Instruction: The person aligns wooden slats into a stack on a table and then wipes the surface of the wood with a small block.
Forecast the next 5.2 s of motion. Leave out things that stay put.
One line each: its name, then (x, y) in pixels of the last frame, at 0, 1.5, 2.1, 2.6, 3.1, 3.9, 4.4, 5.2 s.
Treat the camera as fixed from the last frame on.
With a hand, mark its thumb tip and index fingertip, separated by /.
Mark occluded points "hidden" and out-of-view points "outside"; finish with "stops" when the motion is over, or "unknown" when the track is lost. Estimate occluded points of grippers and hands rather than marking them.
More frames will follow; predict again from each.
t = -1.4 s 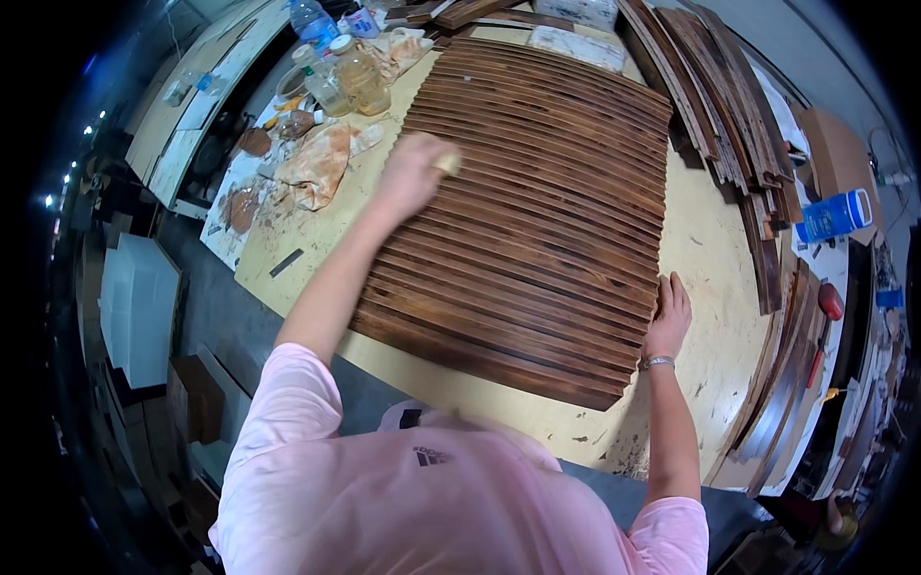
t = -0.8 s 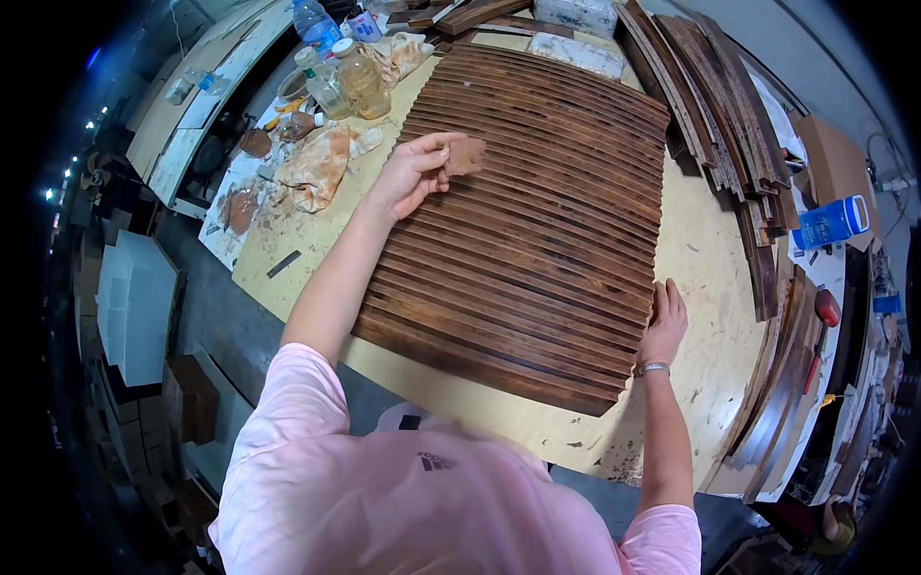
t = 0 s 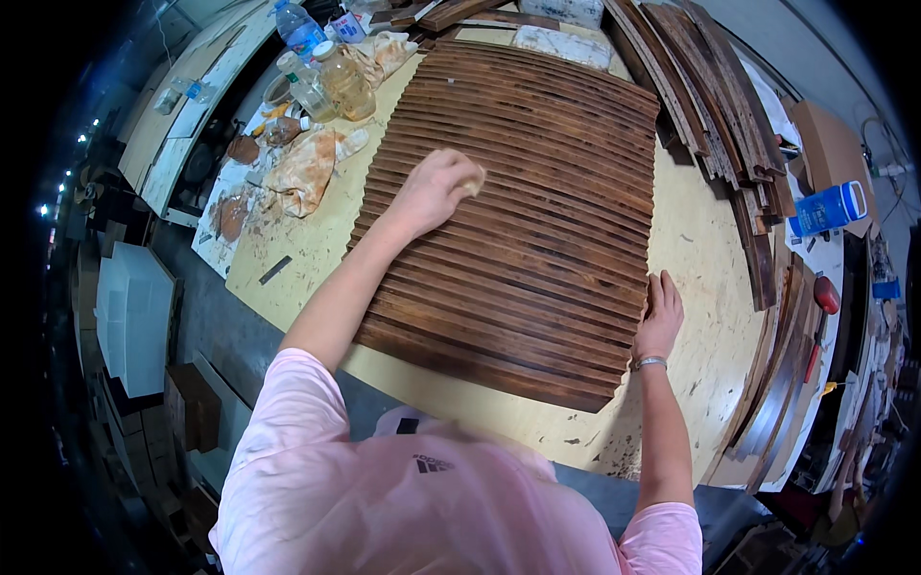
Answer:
small yellow sanding block: (473, 183) (644, 171) (477, 124) (641, 187) (353, 132) (541, 130) (613, 157) (363, 115)
left hand: (468, 185)/(475, 171) (638, 167)/(645, 164) (468, 127)/(474, 116) (629, 185)/(644, 181) (342, 136)/(354, 122) (528, 132)/(545, 122) (601, 157)/(616, 148) (356, 119)/(366, 104)

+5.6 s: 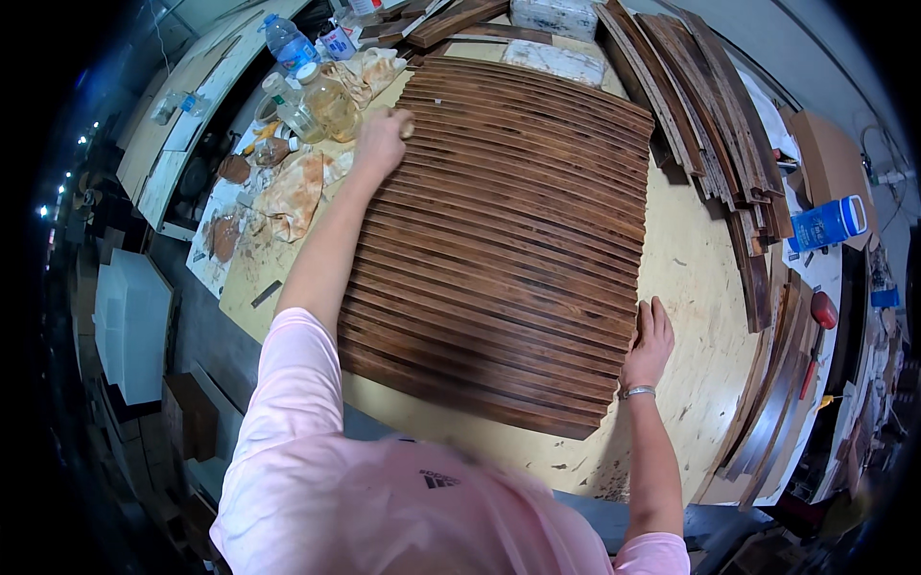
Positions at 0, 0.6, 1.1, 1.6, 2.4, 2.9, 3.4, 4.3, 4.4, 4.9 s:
small yellow sanding block: (406, 126) (429, 160) (369, 161) (417, 164) (445, 159) (506, 169) (482, 172) (359, 182) (345, 171) (386, 196)
left hand: (399, 133)/(417, 119) (416, 165)/(435, 158) (371, 175)/(388, 162) (406, 167)/(424, 157) (432, 169)/(455, 162) (501, 180)/(517, 181) (466, 177)/(486, 171) (351, 188)/(368, 172) (342, 182)/(356, 163) (380, 200)/(394, 185)

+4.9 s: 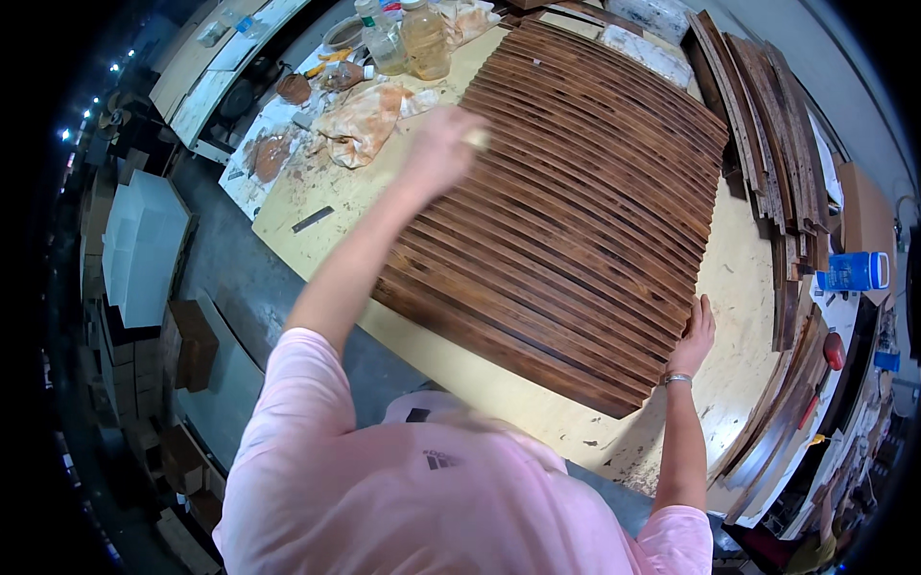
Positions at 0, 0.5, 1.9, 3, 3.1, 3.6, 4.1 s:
small yellow sanding block: (476, 138) (457, 139) (573, 246) (420, 172) (445, 199) stops
left hand: (465, 141)/(483, 129) (448, 144)/(461, 129) (561, 247)/(579, 234) (413, 180)/(427, 163) (435, 204)/(454, 181) (526, 179)/(574, 187) (687, 366)/(725, 269)
right hand: (689, 323)/(695, 297) (692, 324)/(696, 295) (688, 320)/(696, 296) (687, 321)/(696, 295) (687, 321)/(696, 295) (731, 295)/(751, 275) (700, 243)/(649, 184)

